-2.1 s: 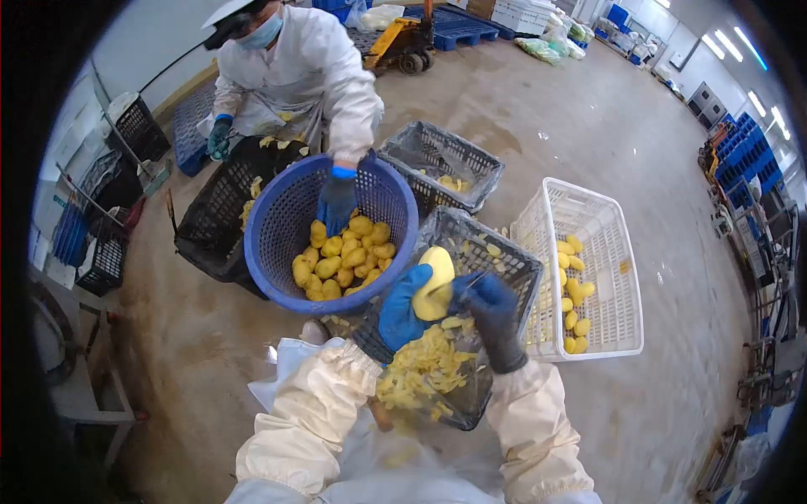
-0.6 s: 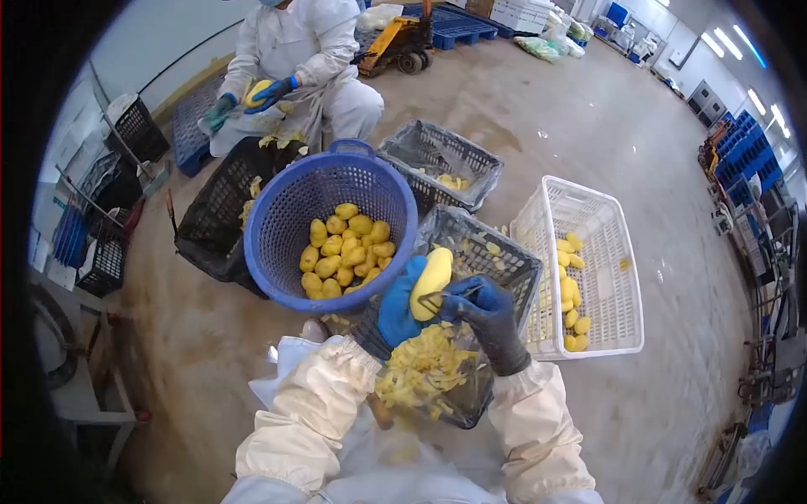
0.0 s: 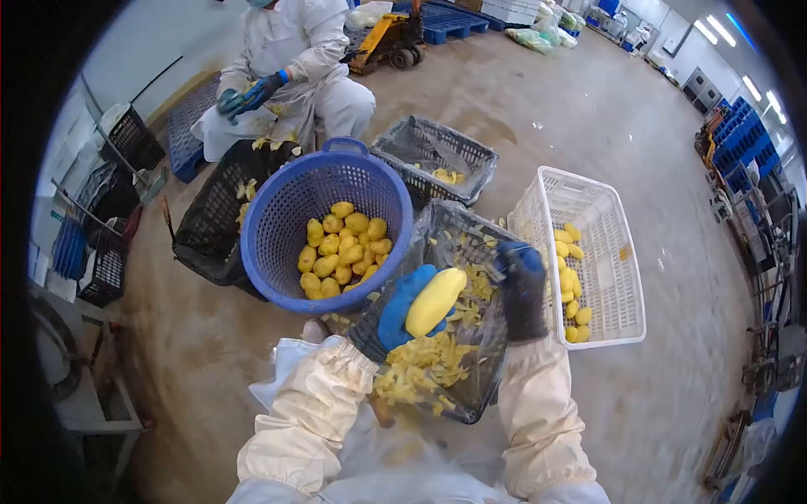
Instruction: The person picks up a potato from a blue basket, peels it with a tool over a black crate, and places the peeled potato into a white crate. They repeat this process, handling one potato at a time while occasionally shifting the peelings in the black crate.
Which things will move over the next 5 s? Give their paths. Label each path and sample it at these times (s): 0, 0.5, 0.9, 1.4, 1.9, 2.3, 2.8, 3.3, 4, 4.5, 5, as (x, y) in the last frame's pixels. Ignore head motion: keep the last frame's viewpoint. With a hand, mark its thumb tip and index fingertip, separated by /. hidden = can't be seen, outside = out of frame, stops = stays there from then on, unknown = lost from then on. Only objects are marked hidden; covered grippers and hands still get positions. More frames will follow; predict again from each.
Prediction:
long yellow potato: (435, 301) (438, 311) (439, 308) (436, 306) (432, 300) (427, 292) (426, 294) (427, 292) (427, 285) (434, 291) (428, 288)
metal vegetable peeler: (502, 258) (508, 264) (490, 270) (507, 260) (502, 256) (462, 285) (502, 259) (443, 286) (430, 295) (498, 260) (444, 283)
left hand: (426, 268)/(451, 282) (440, 292)/(450, 285) (442, 289)/(449, 286) (429, 279)/(443, 279) (436, 308)/(441, 277) (440, 307)/(435, 275) (430, 292)/(430, 278) (425, 273)/(439, 269) (412, 261)/(443, 265) (421, 264)/(452, 278) (431, 288)/(445, 265)
right hand: (506, 251)/(500, 254) (512, 256)/(498, 259) (508, 258)/(489, 264) (508, 256)/(497, 261) (497, 260)/(494, 263) (467, 273)/(464, 273) (495, 256)/(490, 258) (472, 271)/(467, 272) (437, 302)/(432, 296) (500, 254)/(493, 255) (446, 289)/(446, 284)

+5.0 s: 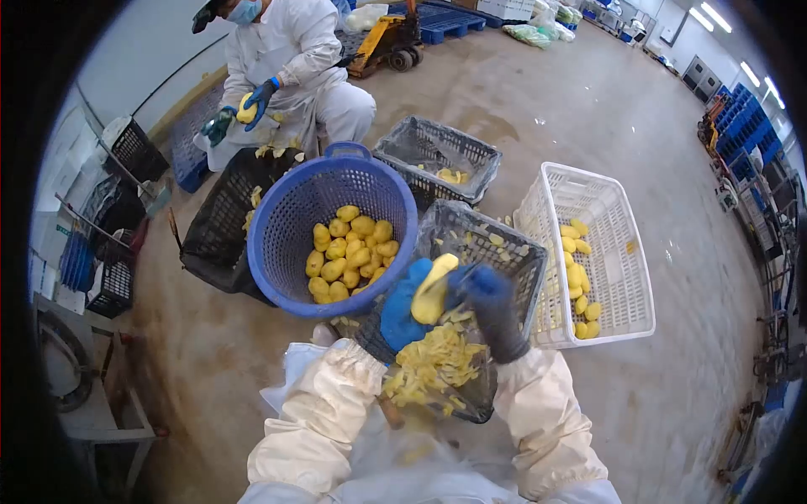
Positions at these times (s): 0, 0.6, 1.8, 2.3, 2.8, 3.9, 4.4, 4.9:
metal vegetable peeler: (449, 283) (508, 259) (453, 279) (445, 290) (458, 284) (494, 263) (479, 265) (509, 255)
left hand: (435, 290)/(449, 266) (432, 272)/(461, 285) (414, 261)/(441, 260) (449, 304)/(454, 273) (457, 318)/(450, 274) (424, 273)/(437, 264) (441, 308)/(441, 268) (433, 272)/(457, 277)
right hand: (451, 290)/(451, 284) (515, 248)/(511, 248) (484, 260)/(478, 262) (459, 278)/(456, 282) (471, 278)/(471, 275) (495, 258)/(489, 260) (467, 271)/(465, 272) (517, 253)/(507, 251)

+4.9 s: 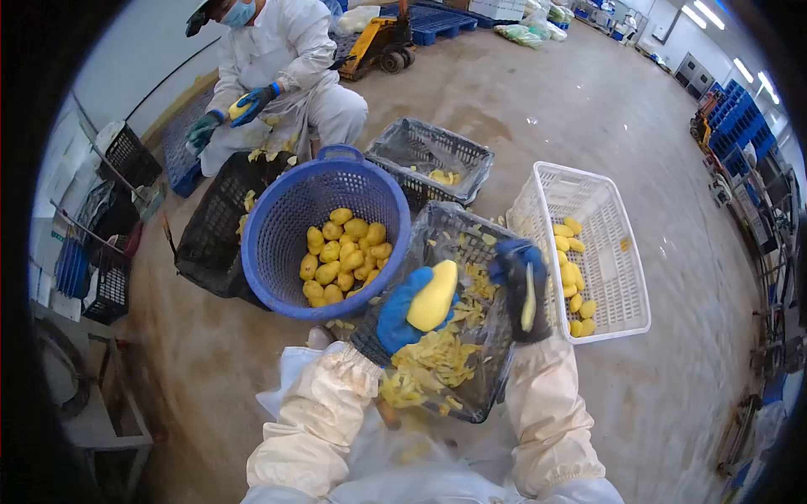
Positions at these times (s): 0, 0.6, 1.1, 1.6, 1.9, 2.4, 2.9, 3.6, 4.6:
long yellow potato: (434, 296) (424, 286) (412, 280) (436, 304) (439, 307) (438, 286) (449, 294) (448, 297) (461, 293)
metal vegetable peeler: (502, 255) (502, 253) (471, 263) (489, 261) (525, 249) (524, 255) (513, 260) (516, 247) (475, 281)
left hand: (426, 273)/(451, 278) (412, 266)/(437, 273) (399, 265)/(417, 265) (442, 296)/(451, 277) (453, 301)/(454, 278) (415, 259)/(457, 261) (467, 316)/(460, 270) (460, 312)/(460, 266) (453, 271)/(477, 276)
right hand: (510, 252)/(500, 251) (496, 252)/(493, 255) (455, 273)/(453, 268) (490, 259)/(483, 266) (520, 253)/(511, 258) (528, 253)/(514, 262) (516, 262)/(505, 263) (509, 254)/(503, 256) (476, 286)/(475, 285)

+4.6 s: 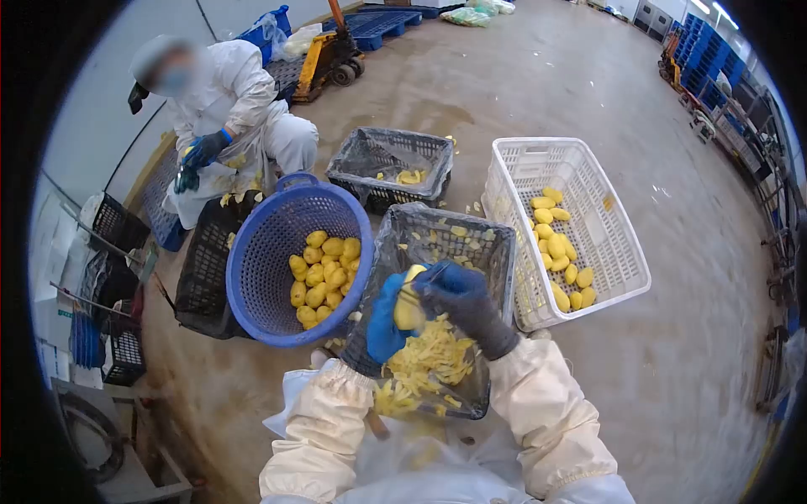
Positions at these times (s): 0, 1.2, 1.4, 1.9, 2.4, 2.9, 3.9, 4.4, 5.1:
long yellow potato: (410, 299) (407, 301) (404, 298) (406, 300) (514, 290) hidden hidden hidden hidden
oval yellow potato: hidden hidden hidden hidden hidden hidden (351, 299) (336, 287) (376, 307)
metal vegetable peeler: (421, 283) (439, 271) (426, 283) (412, 286) (457, 251) (445, 268) (396, 261) (382, 294) (440, 250)
left hand: (394, 279)/(426, 277) (395, 289)/(420, 281) (387, 278)/(419, 281) (396, 290)/(414, 285) (503, 274)/(501, 273) (368, 274)/(368, 269) (352, 295)/(358, 289) (317, 269)/(342, 262) (350, 286)/(382, 281)
right hand: (422, 288)/(423, 287) (442, 268)/(443, 269) (433, 277)/(436, 279) (429, 275)/(430, 273) (453, 259)/(459, 254) (447, 265)/(452, 265) (392, 264)/(400, 259) (372, 302)/(374, 297) (429, 245)/(428, 245)

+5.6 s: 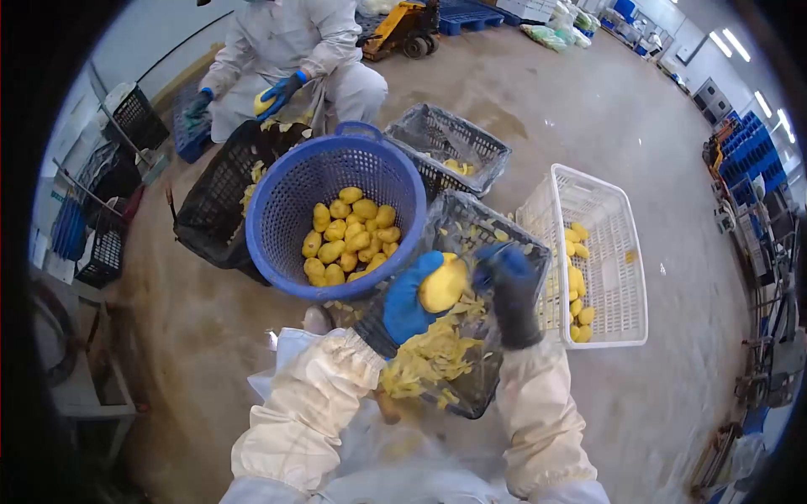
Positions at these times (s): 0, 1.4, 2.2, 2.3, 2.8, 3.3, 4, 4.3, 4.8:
metal vegetable peeler: (483, 263) (488, 266) (486, 272) (515, 253) (471, 272) (488, 260) (513, 254) (447, 278) (510, 250)
left hand: (432, 255)/(457, 258) (438, 249)/(461, 249) (450, 256)/(461, 242) (448, 257)/(462, 247) (421, 240)/(457, 250) (433, 250)/(470, 270) (421, 243)/(454, 253) (423, 241)/(455, 252) (440, 248)/(474, 265)
right hand: (498, 255)/(493, 258) (499, 259)/(493, 261) (510, 256)/(501, 263) (525, 248)/(512, 253) (484, 275)/(478, 273) (499, 255)/(494, 256) (499, 257)/(496, 255) (456, 279)/(458, 275) (506, 252)/(500, 253)

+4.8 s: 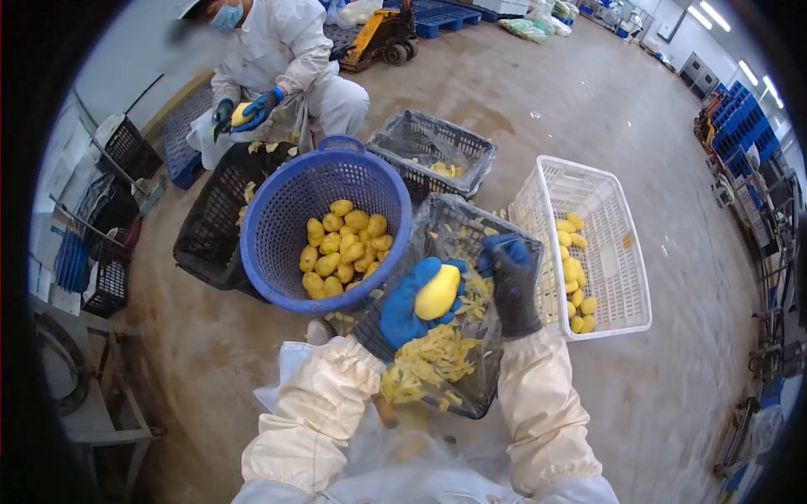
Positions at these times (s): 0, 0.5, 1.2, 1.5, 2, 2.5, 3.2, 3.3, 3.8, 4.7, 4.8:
oval yellow potato: (438, 291) (440, 281) (422, 269) (434, 287) (424, 260) (431, 269) (435, 278) (438, 282) (423, 260) (438, 275) (436, 273)
metal vegetable peeler: (489, 248) (500, 248) (471, 272) (507, 247) (430, 285) (462, 261) (492, 253) (486, 249) (446, 272) (508, 243) (461, 257)
left hand: (418, 253)/(454, 266) (457, 294)/(447, 247) (396, 247)/(434, 252) (419, 256)/(449, 263) (402, 245)/(430, 246) (415, 248)/(437, 245) (424, 254)/(447, 252) (425, 257)/(448, 256) (397, 241)/(431, 246) (424, 258)/(451, 249) (423, 257)/(447, 245)
right hand: (485, 250)/(480, 251) (502, 246)/(496, 248) (471, 267)/(466, 269) (499, 247)/(493, 248) (439, 281)/(442, 273) (473, 257)/(470, 261) (499, 250)/(484, 254) (503, 243)/(489, 247) (455, 270)/(454, 268) (511, 240)/(502, 238) (499, 247)/(491, 246)

